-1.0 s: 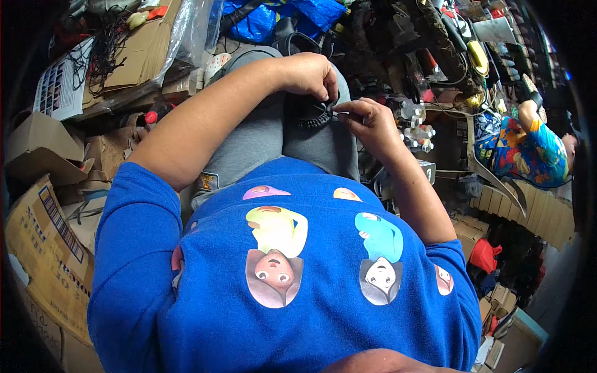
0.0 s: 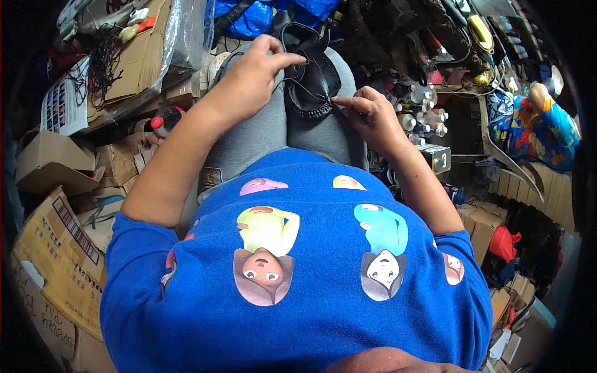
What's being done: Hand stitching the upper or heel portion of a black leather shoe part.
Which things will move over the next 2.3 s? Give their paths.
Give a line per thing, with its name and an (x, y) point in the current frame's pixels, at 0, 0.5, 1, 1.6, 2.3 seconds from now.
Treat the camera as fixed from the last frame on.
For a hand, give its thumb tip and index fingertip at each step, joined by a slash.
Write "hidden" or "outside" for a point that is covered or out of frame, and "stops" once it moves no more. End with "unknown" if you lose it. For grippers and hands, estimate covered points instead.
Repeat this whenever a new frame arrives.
left hand: (275, 77)/(300, 66) (291, 98)/(304, 93) (290, 96)/(303, 94) (304, 95)/(311, 94) (299, 102)/(304, 94)
right hand: (347, 114)/(337, 104) (358, 108)/(335, 99) (348, 103)/(333, 99) (343, 106)/(329, 99) (338, 110)/(330, 98)

